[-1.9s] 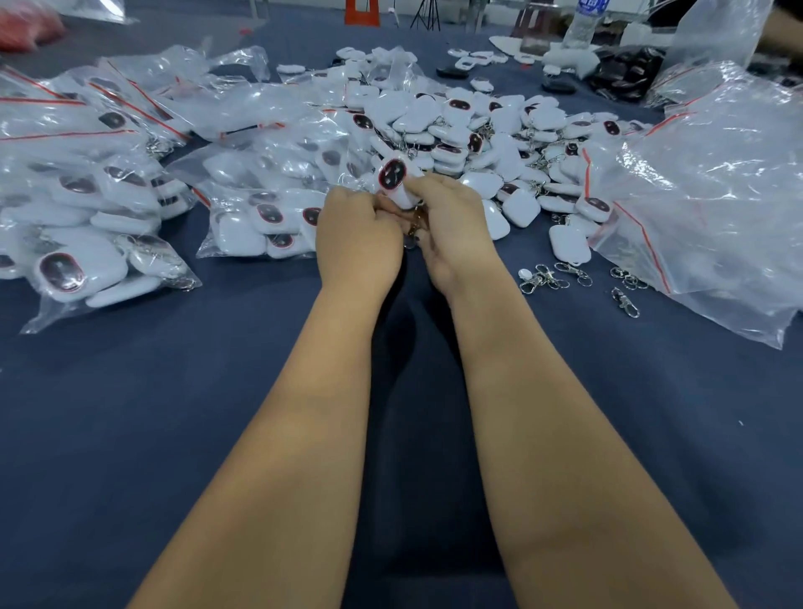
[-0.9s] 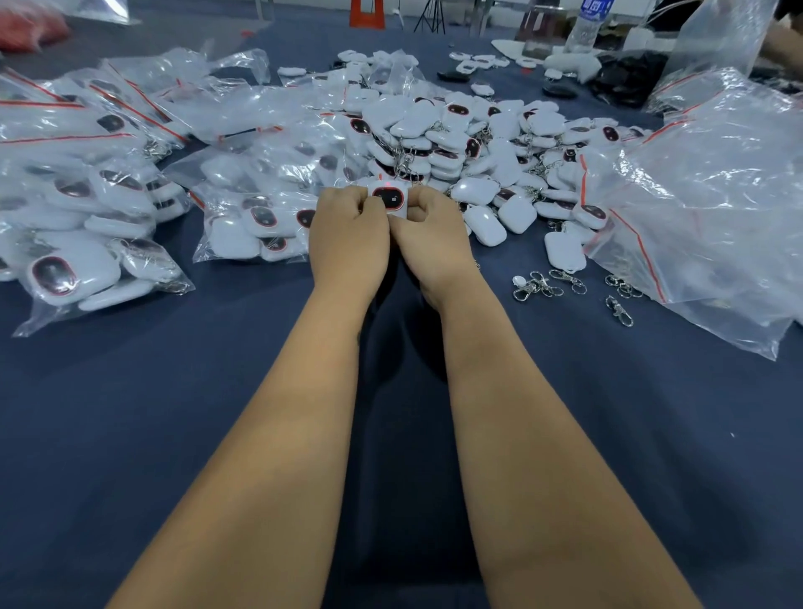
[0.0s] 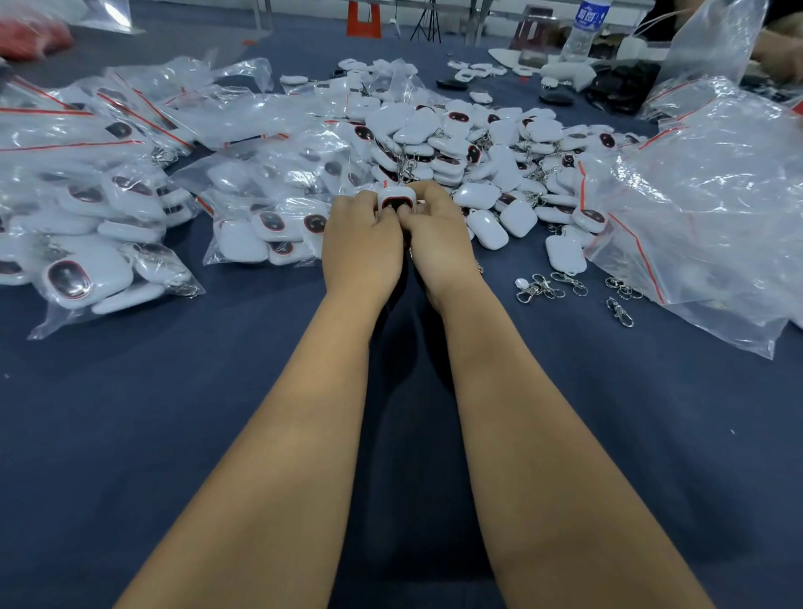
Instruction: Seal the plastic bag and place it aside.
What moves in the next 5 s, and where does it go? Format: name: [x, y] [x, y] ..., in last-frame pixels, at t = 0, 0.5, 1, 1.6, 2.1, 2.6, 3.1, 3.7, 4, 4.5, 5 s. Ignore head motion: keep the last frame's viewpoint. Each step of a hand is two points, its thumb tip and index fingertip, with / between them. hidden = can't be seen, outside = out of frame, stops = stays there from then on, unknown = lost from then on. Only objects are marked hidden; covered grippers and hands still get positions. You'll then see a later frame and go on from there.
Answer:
white keychain remote control: [397, 202] [400, 200] [395, 195] [423, 167] hidden hidden hidden hidden hidden hidden hidden
white keychain remote control: hidden hidden hidden hidden hidden hidden [421, 210] [424, 201] [412, 197] [403, 199] [400, 202]
left hand: [382, 206]/[385, 221] [389, 201]/[392, 226] [386, 191]/[394, 202] [379, 205]/[378, 172] [372, 189]/[384, 158] [367, 202]/[387, 190] [374, 222]/[390, 214] [370, 234]/[379, 216] [360, 215]/[381, 179] [394, 219]/[407, 171] [395, 220]/[408, 177]
right hand: [403, 217]/[391, 201] [403, 212]/[389, 196] [402, 216]/[383, 191] [424, 182]/[430, 172] [377, 210]/[369, 197] [409, 226]/[402, 202] [425, 219]/[424, 194] [419, 212]/[422, 182] [402, 217]/[409, 192] [398, 223]/[399, 185] [397, 226]/[393, 192]

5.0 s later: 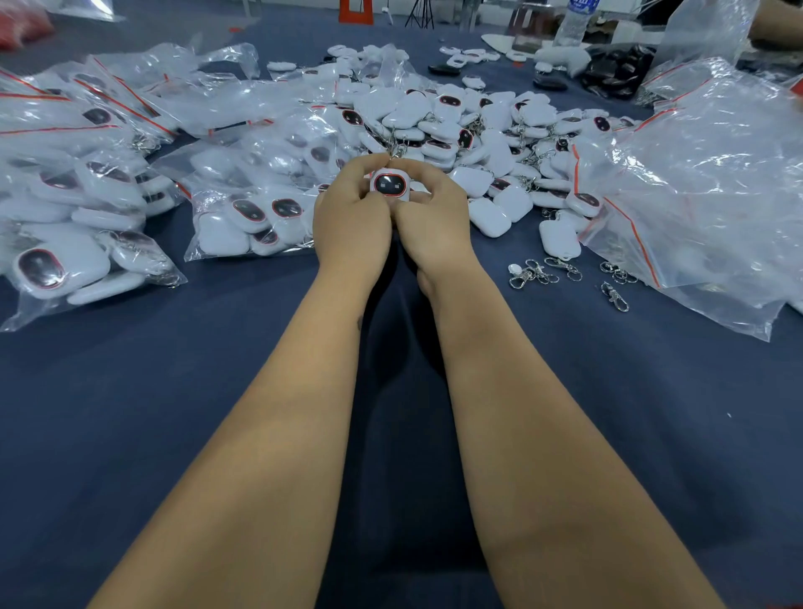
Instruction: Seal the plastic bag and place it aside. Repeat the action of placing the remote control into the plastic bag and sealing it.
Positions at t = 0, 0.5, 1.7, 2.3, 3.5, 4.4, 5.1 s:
white keychain remote control: [389, 186] [393, 186] [390, 186] [418, 174] hidden hidden hidden
clear zip bag of remotes: [272, 220] [273, 220] [273, 219] [271, 219] [384, 193] [403, 242] [392, 240]
left hand: [384, 205]/[397, 160] [380, 191]/[388, 155] [379, 187]/[391, 172] [366, 201]/[354, 158] [324, 164]/[337, 143] [385, 143]/[422, 189] [344, 163]/[352, 168]
right hand: [386, 211]/[382, 176] [398, 199]/[389, 174] [398, 208]/[385, 171] [422, 181]/[429, 169] [428, 166]/[431, 165] [439, 171]/[436, 152] [439, 155]/[436, 178]

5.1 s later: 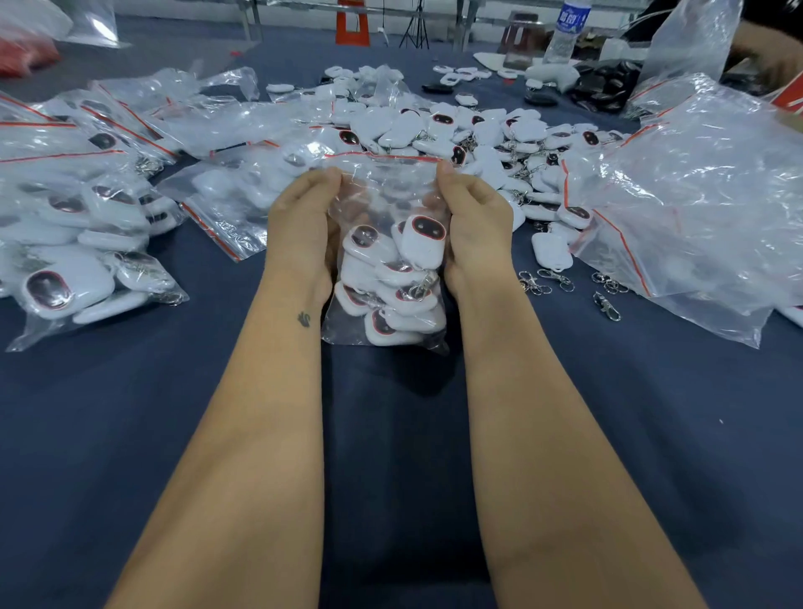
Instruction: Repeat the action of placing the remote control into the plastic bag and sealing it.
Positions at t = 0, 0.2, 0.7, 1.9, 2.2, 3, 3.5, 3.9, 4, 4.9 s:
left hand: [340, 182]/[348, 187] [333, 169]/[338, 182] [337, 176]/[337, 180] [363, 184]/[367, 193] [365, 186]/[365, 188] [389, 196]/[392, 198] [379, 192]/[378, 197] [376, 202]/[364, 185] [375, 199]/[367, 188] [383, 200]/[374, 189]
right hand: [432, 172]/[429, 195] [436, 172]/[429, 189] [439, 173]/[428, 190] [408, 187]/[408, 192] [398, 190]/[401, 195] [389, 198]/[387, 197] [407, 196]/[402, 201] [407, 192]/[397, 198] [418, 183]/[399, 196] [387, 201]/[402, 187]

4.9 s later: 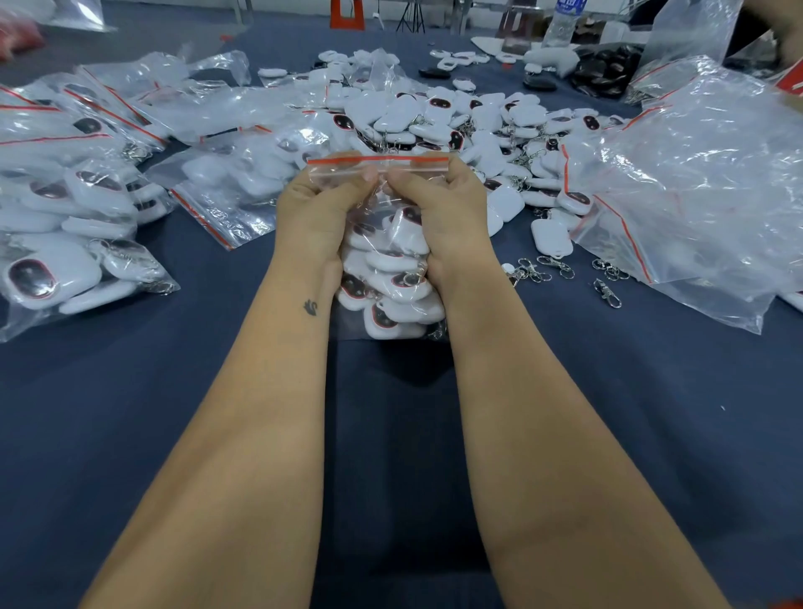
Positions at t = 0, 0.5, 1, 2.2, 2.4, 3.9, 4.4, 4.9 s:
clear zip bag of remotes: [386, 249] [385, 247] [334, 260] [87, 276] stops
clear zip bag with red strip: [232, 217] [232, 217] [232, 217] [359, 225] [357, 226] [393, 181] [389, 169] [380, 180]
left hand: [378, 185]/[370, 174] [347, 174]/[352, 177] [236, 178]/[250, 189] [354, 214]/[379, 207] [316, 187]/[334, 166] [356, 188]/[368, 174] [380, 194]/[389, 197] [330, 172]/[336, 170]
right hand: [383, 187]/[399, 172] [402, 181]/[416, 159] [320, 199]/[316, 214] [394, 224]/[390, 211] [406, 226]/[388, 211] [413, 187]/[402, 190] [400, 202]/[419, 172] [412, 196]/[408, 197]

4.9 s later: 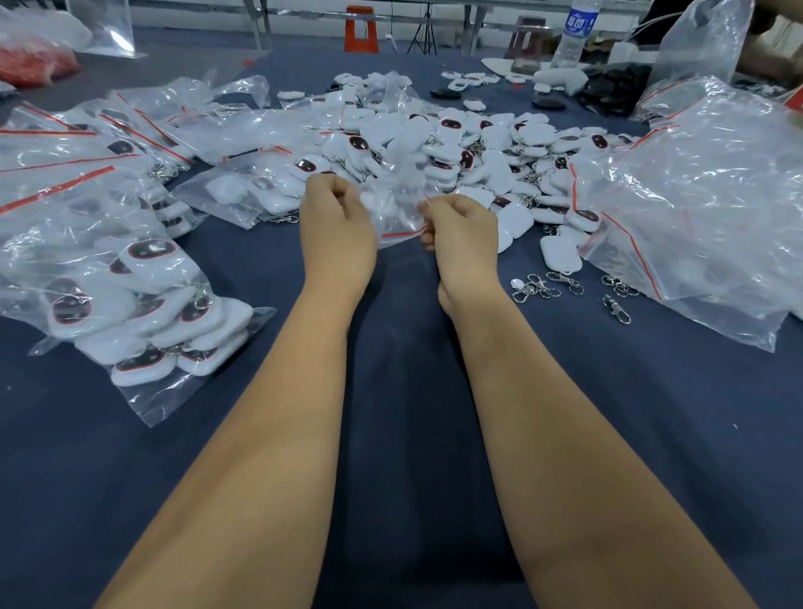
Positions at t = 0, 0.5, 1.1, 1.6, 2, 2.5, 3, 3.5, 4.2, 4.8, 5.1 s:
clear zip bag with red strip: [394, 198] [358, 158] [350, 182] [361, 187] [353, 186] [361, 173] [379, 171] [381, 170] [380, 172] stops
white keychain remote control: hidden hidden [420, 216] [427, 213] [423, 190] [407, 187] [397, 212] [401, 208] [404, 215] [403, 216] [396, 219]
left hand: [346, 192]/[352, 190] [295, 186]/[299, 172] [332, 220]/[327, 193] [361, 230]/[378, 208] [372, 229]/[355, 185] [381, 231]/[394, 192] [377, 206]/[388, 224] [390, 201]/[396, 223] [394, 201]/[400, 216] [396, 204]/[400, 218] [386, 212]/[393, 224]
right hand: [424, 214]/[420, 215] [395, 198]/[404, 201] [462, 238]/[464, 203] [422, 213]/[429, 189] [412, 200]/[420, 182] [396, 203]/[390, 195] [394, 231]/[389, 207] [395, 228]/[393, 204] [404, 210]/[396, 204] [406, 211]/[396, 203] [397, 217]/[391, 208]

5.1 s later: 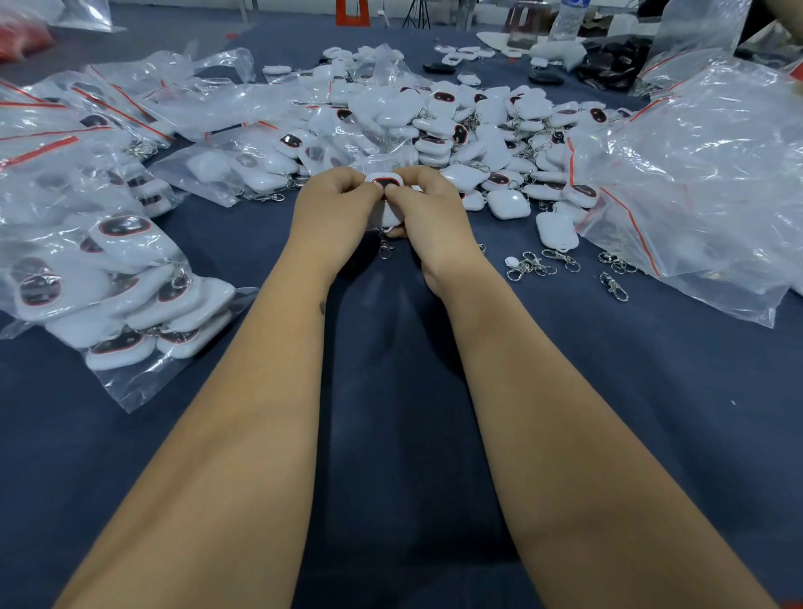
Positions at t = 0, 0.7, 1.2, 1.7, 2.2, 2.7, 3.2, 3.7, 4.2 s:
clear zip bag with red strip: [364, 148] [348, 164] [342, 138] [362, 144] [299, 132] [300, 193] stops
white keychain remote control: [386, 195] [408, 154] [385, 160] [382, 192] [322, 201] [269, 210] [280, 209] [277, 209] [286, 211]
white keychain remote control: hidden hidden hidden hidden hidden hidden [418, 196] [416, 176] [401, 185]
left hand: [376, 187]/[382, 200] [378, 203]/[384, 173] [391, 184]/[381, 143] [403, 185]/[382, 131] [313, 158]/[323, 93] [348, 210]/[362, 186] [349, 209]/[371, 183] [351, 205]/[377, 188] [364, 206]/[385, 202]
right hand: [387, 192]/[381, 183] [398, 171]/[417, 156] [380, 170]/[380, 176] [407, 184]/[390, 145] [411, 198]/[425, 137] [430, 213]/[408, 186] [422, 204]/[418, 186] [439, 150]/[418, 167] [397, 206]/[395, 178]

